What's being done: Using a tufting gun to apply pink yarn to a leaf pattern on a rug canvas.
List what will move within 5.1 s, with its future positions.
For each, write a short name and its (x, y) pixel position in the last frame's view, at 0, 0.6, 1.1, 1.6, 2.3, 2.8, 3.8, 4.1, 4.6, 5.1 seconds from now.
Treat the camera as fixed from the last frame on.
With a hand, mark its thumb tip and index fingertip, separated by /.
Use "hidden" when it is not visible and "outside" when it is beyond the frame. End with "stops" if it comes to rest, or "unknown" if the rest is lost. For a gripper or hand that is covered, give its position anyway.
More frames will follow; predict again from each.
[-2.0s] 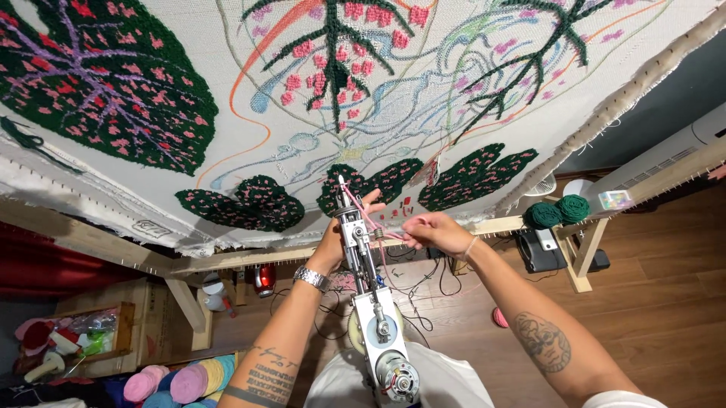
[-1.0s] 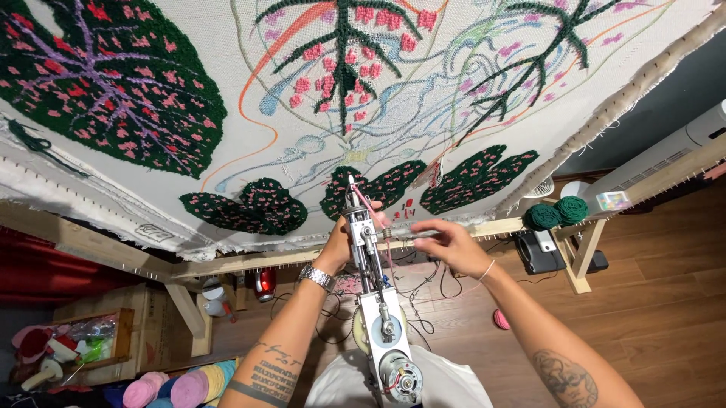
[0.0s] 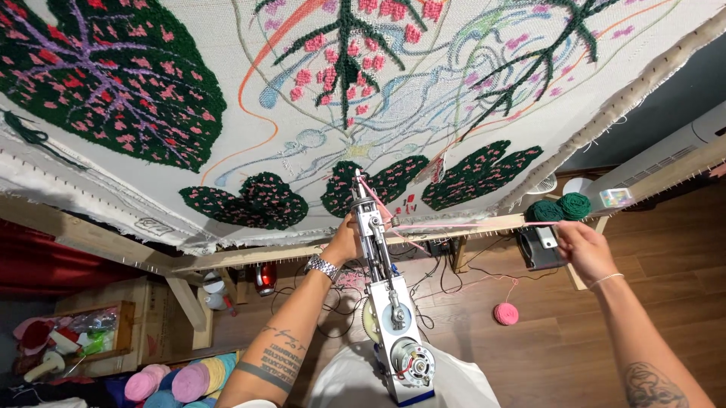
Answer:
silver and blue tufting gun: (388, 295) (389, 295) (388, 296) (388, 294) (385, 293) (406, 251) (472, 196) (468, 199) (483, 180) (537, 176)
pink yarn strand: (465, 226) (500, 256) (509, 268) (517, 276) (479, 281) (458, 293) (458, 293) (458, 293) (458, 293) (425, 252)
left hand: (382, 229)/(385, 216) (387, 239)/(388, 219) (384, 238)/(385, 216) (376, 231)/(377, 216) (367, 219)/(374, 215) (352, 211)/(355, 205) (399, 189)/(383, 200) (380, 187)/(381, 194) (388, 174)/(388, 180) (416, 151)/(420, 166)
right hand: (560, 224)/(554, 230) (625, 276)/(620, 286) (646, 304)/(647, 313) (665, 319)/(666, 336) (594, 265)/(593, 264) (474, 293)/(458, 250) (499, 253)/(494, 235) (502, 263)/(490, 240) (516, 241)/(513, 231) (559, 253)/(545, 237)

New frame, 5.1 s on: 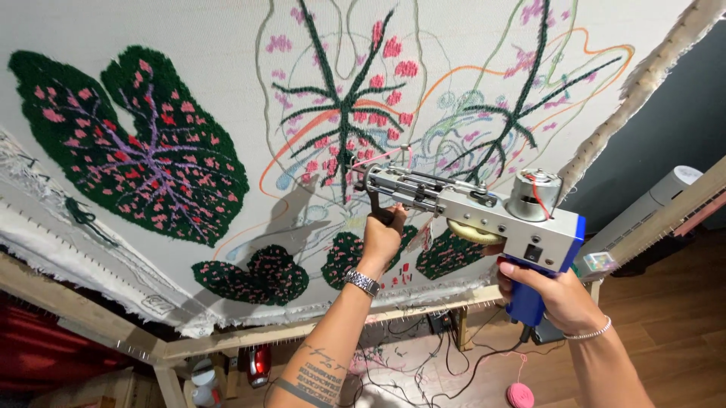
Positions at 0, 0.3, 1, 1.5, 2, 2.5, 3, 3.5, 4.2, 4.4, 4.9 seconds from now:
silver and blue tufting gun: (488, 218) (525, 194) (581, 103) (582, 95) (538, 101) (516, 124) (521, 114) (531, 104) (580, 102) (576, 104) (596, 118)
pink yarn strand: (403, 244) (403, 241) (426, 151) (422, 144) (429, 141) (442, 131) (457, 115) (447, 102) (442, 94) (432, 98) (457, 92)
left hand: (402, 208)/(407, 219) (431, 178)/(433, 187) (455, 98)/(466, 100) (457, 94)/(468, 97) (449, 89)/(458, 95) (439, 101)/(438, 115) (455, 105)/(444, 107) (453, 95)/(453, 96) (463, 86)/(469, 96) (453, 90)/(460, 94) (381, 20)/(366, 13)
right hand: (506, 267)/(498, 259) (540, 253)/(527, 237) (589, 177)/(566, 165) (584, 168)/(564, 159) (537, 172)/(532, 163) (516, 182)/(517, 173) (518, 178)/(519, 172) (527, 173)/(522, 163) (574, 182)/(555, 159) (574, 184)/(553, 159) (590, 197)/(571, 165)

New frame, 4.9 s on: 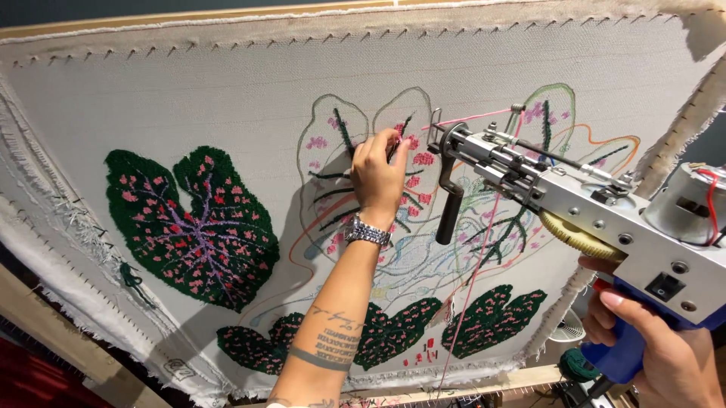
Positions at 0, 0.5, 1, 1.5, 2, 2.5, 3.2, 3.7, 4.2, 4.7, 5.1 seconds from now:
silver and blue tufting gun: (601, 224) (592, 223) (583, 228) (571, 227) (573, 227) (562, 222) (579, 225) (569, 213) (539, 209) (505, 230) (505, 240)
pink yarn strand: (485, 238) (485, 238) (485, 238) (485, 238) (485, 238) (485, 238) (465, 250) (466, 252) (463, 251) (451, 248) (454, 251)
left hand: (407, 141)/(394, 135) (392, 138)/(389, 137) (403, 139)/(399, 133) (390, 141)/(386, 139) (399, 140)/(395, 138) (392, 151)/(388, 157) (473, 228)/(478, 230) (473, 228)/(471, 232) (466, 216)/(465, 213) (428, 209)/(430, 206) (414, 217)/(421, 213)
right hand: (608, 298)/(585, 264) (604, 298)/(583, 268) (599, 299)/(590, 276) (590, 297)/(586, 274) (591, 298)/(586, 281) (577, 290)/(570, 266) (598, 291)/(590, 284) (587, 280)/(578, 264) (554, 280)/(550, 258) (505, 292)/(503, 271) (499, 306)/(502, 286)

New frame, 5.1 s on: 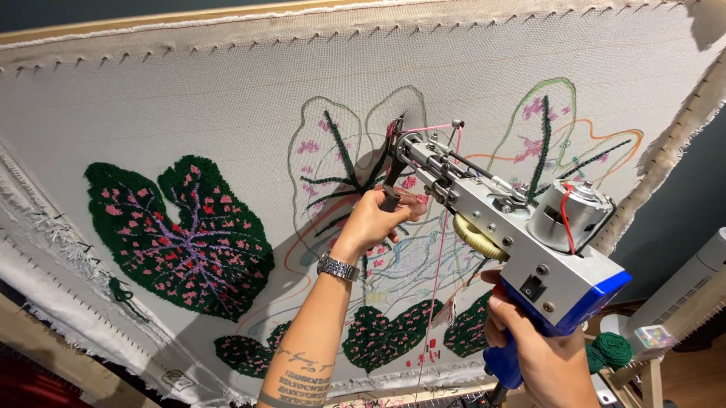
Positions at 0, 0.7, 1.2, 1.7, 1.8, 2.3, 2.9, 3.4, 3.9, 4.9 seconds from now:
silver and blue tufting gun: (505, 232) (514, 250) (503, 238) (479, 228) (482, 232) (491, 223) (502, 218) (532, 213) (583, 227) (552, 262)
pink yarn strand: (441, 249) (446, 251) (441, 252) (427, 248) (428, 247) (435, 247) (453, 244) (452, 240) (462, 246) (439, 295)
left hand: (410, 210)/(418, 206) (419, 219)/(427, 214) (411, 210)/(422, 207) (401, 200)/(408, 195) (403, 198)/(406, 197) (403, 191)/(404, 192) (405, 186)/(408, 188) (424, 201)/(437, 181) (470, 208)/(483, 207) (453, 245)/(457, 247)
right hand: (498, 302)/(500, 281) (507, 322)/(502, 295) (499, 311)/(503, 282) (478, 309)/(481, 288) (473, 305)/(477, 282) (478, 287)/(475, 275) (490, 284)/(484, 271) (530, 288)/(518, 267) (586, 311)/(572, 278) (577, 334)/(564, 309)

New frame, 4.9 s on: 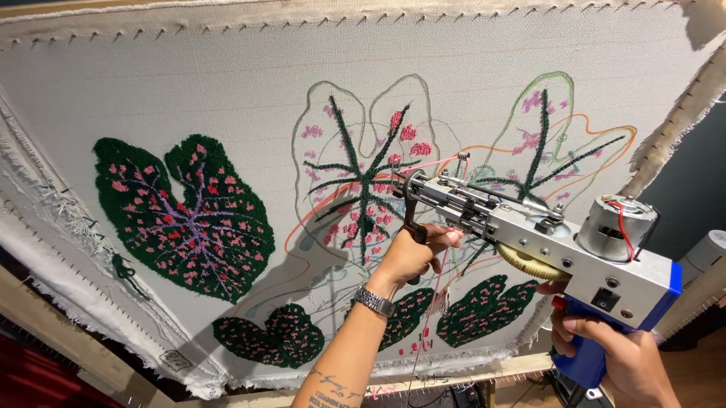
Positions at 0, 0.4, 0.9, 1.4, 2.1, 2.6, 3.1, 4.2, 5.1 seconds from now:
silver and blue tufting gun: (550, 254) (546, 252) (529, 225) (521, 220) (493, 224) (505, 228) (542, 224) (530, 222) (500, 216)
pink yarn strand: (440, 283) (443, 279) (433, 255) (430, 249) (427, 246) (426, 251) (442, 247) (439, 253) (434, 245)
left hand: (454, 236)/(457, 237) (454, 239)/(454, 240) (445, 215)/(446, 214) (444, 206)/(443, 207) (431, 201)/(432, 202) (439, 200)/(434, 199) (444, 221)/(457, 208) (454, 220)/(451, 218) (436, 197)/(438, 202)
right hand: (571, 323)/(559, 299) (568, 321)/(556, 293) (538, 295)/(523, 264) (532, 285)/(520, 259) (502, 286)/(498, 268) (519, 291)/(514, 268) (559, 299)/(546, 267) (544, 291)/(534, 264) (510, 286)/(507, 263)

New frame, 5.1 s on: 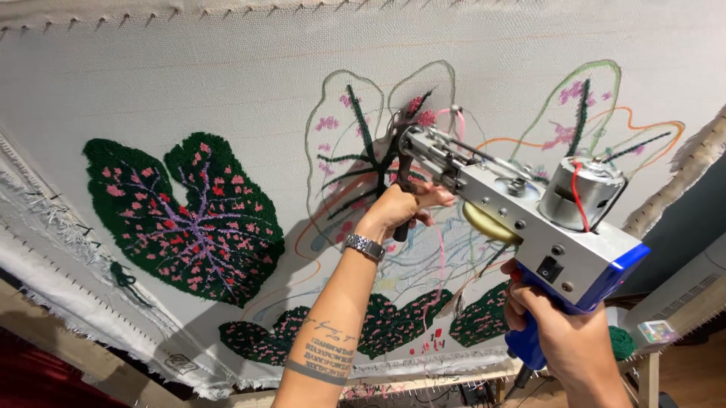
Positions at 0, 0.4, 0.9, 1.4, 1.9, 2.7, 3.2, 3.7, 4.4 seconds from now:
silver and blue tufting gun: (513, 215) (532, 217) (582, 233) (565, 230) (540, 223) (521, 215) (571, 231) (556, 231) (539, 226)
pink yarn strand: (442, 244) (442, 251) (462, 252) (460, 257) (453, 250) (449, 246) (466, 250) (457, 257) (452, 252)
left hand: (445, 194)/(447, 199) (456, 197)/(460, 192) (477, 213)/(490, 214) (474, 227)/(476, 231) (467, 213)/(464, 216) (451, 196)/(455, 194) (463, 217)/(478, 207) (467, 227)/(475, 227) (465, 214)/(466, 219)
right hand: (522, 291)/(519, 266) (538, 294)/(532, 262) (598, 322)/(585, 288) (580, 315)/(569, 281) (550, 297)/(540, 266) (530, 291)/(531, 268) (582, 318)/(565, 277) (572, 313)/(556, 275) (547, 303)/(536, 269)

